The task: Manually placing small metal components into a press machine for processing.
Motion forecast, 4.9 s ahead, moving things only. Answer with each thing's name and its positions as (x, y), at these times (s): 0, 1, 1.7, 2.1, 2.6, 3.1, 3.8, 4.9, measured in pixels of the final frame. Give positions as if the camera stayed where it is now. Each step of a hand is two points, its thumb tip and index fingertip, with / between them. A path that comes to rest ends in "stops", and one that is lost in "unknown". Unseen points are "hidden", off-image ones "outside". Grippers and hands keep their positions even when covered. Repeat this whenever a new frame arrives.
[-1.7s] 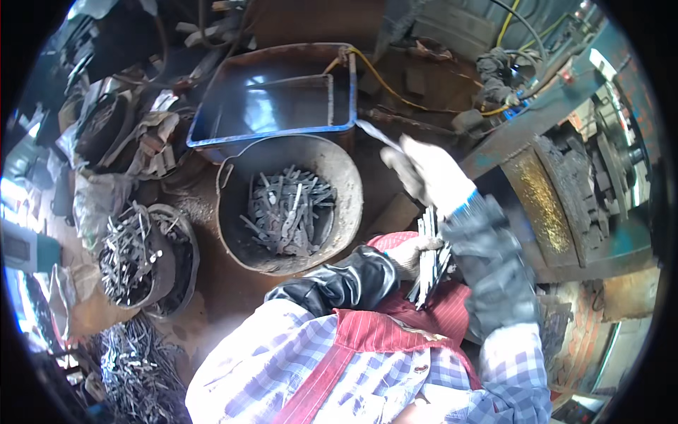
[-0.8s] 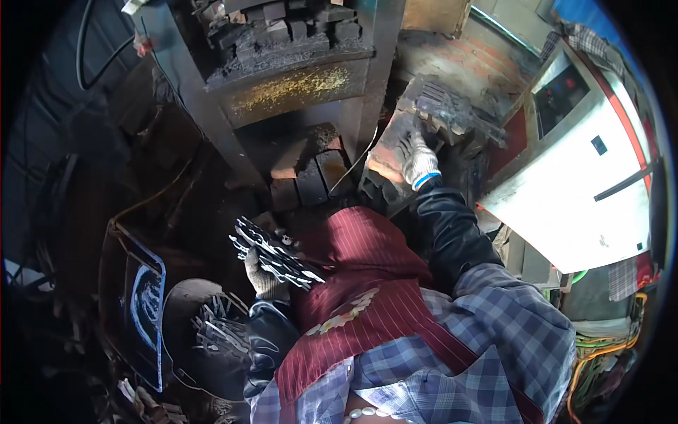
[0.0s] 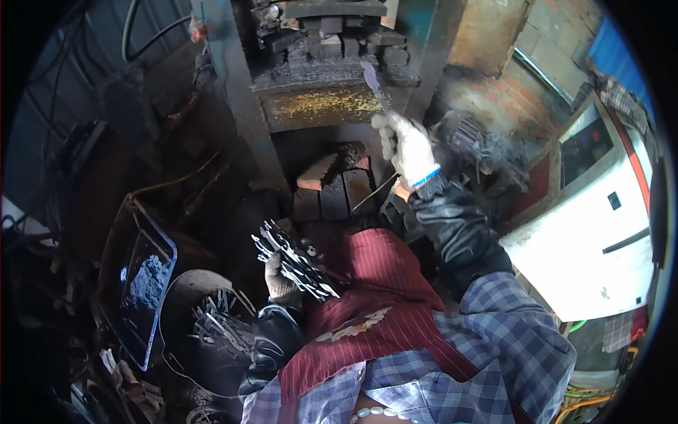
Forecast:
bundle of flat metal blanks: (295, 261) (291, 262) (297, 263) (299, 263) (298, 263) (300, 262) (300, 256) (333, 282)
flat metal blank: (374, 87) hidden hidden hidden hidden hidden (340, 40) (128, 272)
flat metal blank: hidden hidden (378, 202) (456, 153) (464, 143) (464, 143) hidden hidden
left hand: (275, 255)/(296, 245) (270, 255)/(298, 236) (275, 255)/(292, 240) (275, 254)/(295, 240) (274, 255)/(292, 241) (278, 254)/(299, 242) (292, 257)/(305, 240) (314, 239)/(319, 230)
right hand: (392, 116)/(377, 124) (353, 266)/(347, 251) (398, 226)/(390, 233) (441, 181)/(438, 182) (444, 170)/(444, 163) (450, 159)/(446, 158) (377, 73)/(365, 86) (139, 260)/(150, 276)

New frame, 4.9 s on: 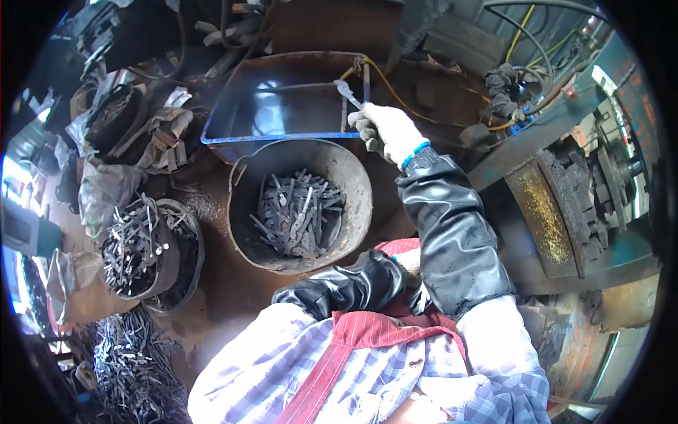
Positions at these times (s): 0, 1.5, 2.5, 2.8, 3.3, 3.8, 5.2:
bundle of flat metal blanks: (421, 295) (430, 261) (434, 264) (436, 261) (437, 261) (432, 262) (437, 265)
flat metal blank: hidden (533, 358) (595, 219) (595, 205) hidden hidden hidden
left hand: (452, 262)/(459, 262) (431, 244)/(445, 240) (435, 257)/(449, 260) (436, 253)/(450, 255) (435, 246)/(455, 244) (434, 251)/(449, 248) (437, 262)/(449, 261)
right hand: (365, 104)/(352, 122) (534, 347)/(526, 337) (591, 233)/(584, 228) (594, 223)/(583, 217) (430, 314)/(427, 315) (450, 318)/(438, 314) (530, 352)/(526, 342)

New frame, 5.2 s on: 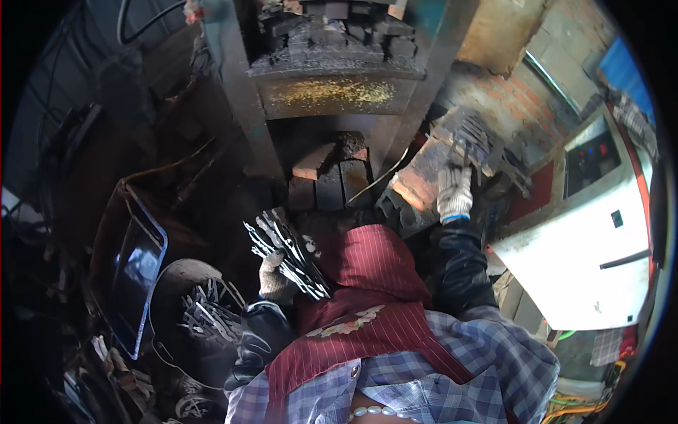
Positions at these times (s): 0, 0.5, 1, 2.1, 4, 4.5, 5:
flat metal blank: hidden (339, 27) (306, 118) hidden hidden hidden hidden
left hand: (280, 255)/(293, 236) (285, 252)/(297, 229) (287, 248)/(294, 227) (264, 255)/(274, 231) (266, 256)/(282, 233) stops
right hand: (467, 170)/(455, 165) (367, 35)/(353, 51) (336, 123)/(335, 144) (473, 196)/(462, 202) (334, 185)/(329, 192) (331, 285)/(333, 273) (359, 266)/(356, 270)

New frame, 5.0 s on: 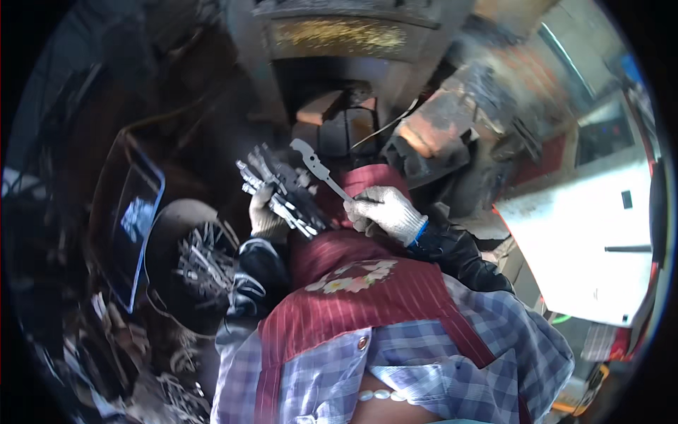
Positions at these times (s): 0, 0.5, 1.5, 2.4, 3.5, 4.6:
flat metal blank: (321, 171) (481, 139) hidden hidden hidden hidden
right hand: (359, 202)/(355, 208) (475, 159)/(470, 162) (480, 134)/(471, 139) (385, 12)/(380, 24) (406, 112)/(397, 115) (426, 50)/(411, 56)

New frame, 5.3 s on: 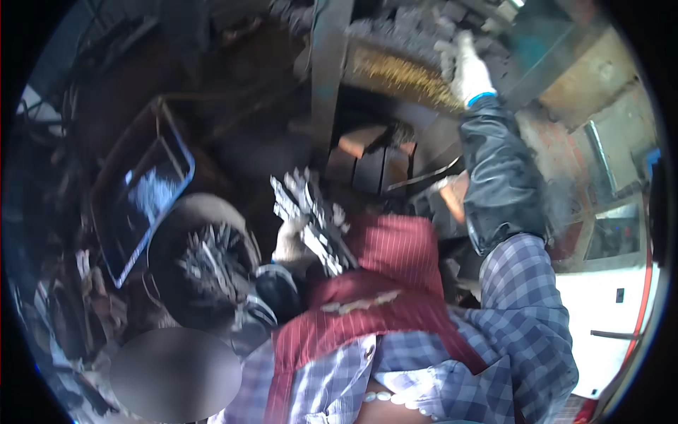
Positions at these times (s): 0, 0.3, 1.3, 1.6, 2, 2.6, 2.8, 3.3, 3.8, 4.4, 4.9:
flat metal blank: (445, 26) hidden hidden (440, 24) (440, 24) (441, 22) (447, 41) (197, 182) hidden hidden hidden
left hand: (303, 219)/(323, 200) (299, 216)/(320, 200) (299, 216)/(321, 202) (301, 218)/(323, 206) (304, 218)/(326, 208) (316, 222)/(331, 202) (315, 223)/(329, 198) (327, 214)/(334, 205) (312, 220)/(327, 207) stops
right hand: (460, 36)/(435, 49) (392, 177)/(383, 182) (485, 204)/(480, 205) (493, 188)/(491, 186) (500, 174)/(493, 171) (448, 28)/(433, 36) (465, 67)/(450, 73) (224, 154)/(230, 178) (321, 179)/(309, 182) (506, 193)/(498, 188) (507, 218)/(498, 212)

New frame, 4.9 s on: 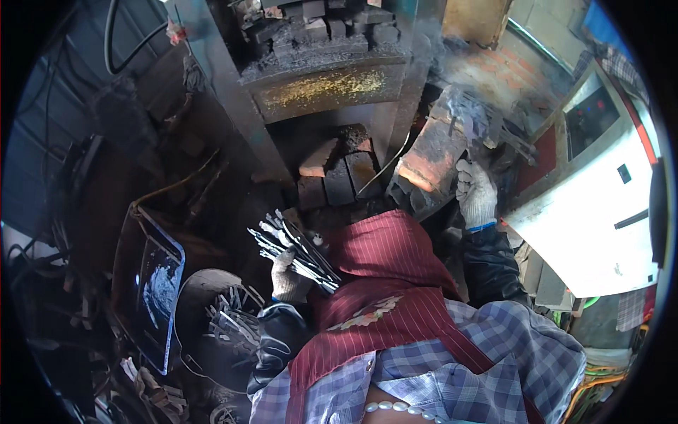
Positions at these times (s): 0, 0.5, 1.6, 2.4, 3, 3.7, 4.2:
flat metal blank: (468, 140) (328, 28) hidden hidden (312, 30) (312, 30) (312, 43)
flat metal blank: hidden hidden hidden (386, 187) (448, 124) stops
right hand: (473, 162)/(463, 162) (350, 42)/(336, 49) (335, 276)/(338, 273) (410, 221)/(402, 226) (462, 153)/(456, 154) (373, 76)/(360, 91) (336, 71)/(343, 67)

